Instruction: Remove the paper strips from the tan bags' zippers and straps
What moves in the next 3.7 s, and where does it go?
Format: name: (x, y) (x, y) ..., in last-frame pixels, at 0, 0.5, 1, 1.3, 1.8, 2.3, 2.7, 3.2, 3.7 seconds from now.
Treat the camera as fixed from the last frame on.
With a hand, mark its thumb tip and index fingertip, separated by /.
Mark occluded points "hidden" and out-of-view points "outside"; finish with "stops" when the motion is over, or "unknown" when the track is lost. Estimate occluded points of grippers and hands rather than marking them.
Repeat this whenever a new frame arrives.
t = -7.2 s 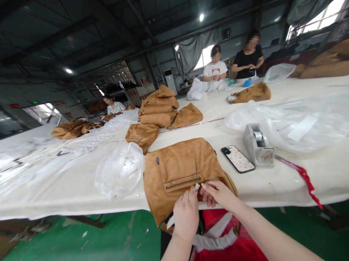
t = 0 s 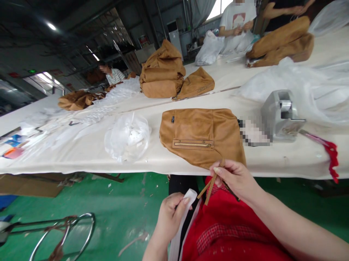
long white paper strip: (185, 207) (195, 209) (199, 187) (198, 181) (201, 170) (205, 157) (207, 152) (203, 152) (205, 149)
left hand: (187, 199)/(190, 212) (196, 205)/(196, 214) (199, 182)/(201, 189) (197, 174)/(195, 185) (202, 157)/(201, 169) (205, 152)/(205, 161) (206, 149)/(208, 156) (201, 152)/(203, 153) (200, 162)/(203, 151)
right hand: (213, 170)/(211, 174) (209, 168)/(206, 171) (207, 166)/(205, 168) (204, 164)/(210, 169) (217, 154)/(206, 149) (219, 155)/(209, 150) (216, 151)/(211, 150) (204, 150)/(207, 159) (205, 148)/(207, 159)

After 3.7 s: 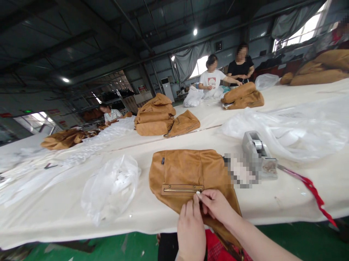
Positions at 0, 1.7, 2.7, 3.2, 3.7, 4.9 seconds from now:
tan leather zippered bag: (192, 181) (190, 186) (188, 180) (193, 170) (180, 178) (186, 179)
long white paper strip: (198, 194) (195, 198) (197, 200) stops
left hand: (194, 212)/(196, 197) (195, 197)/(196, 208) unknown
right hand: (197, 194)/(202, 207) (269, 179)/(273, 185) (199, 205)/(201, 212) unknown

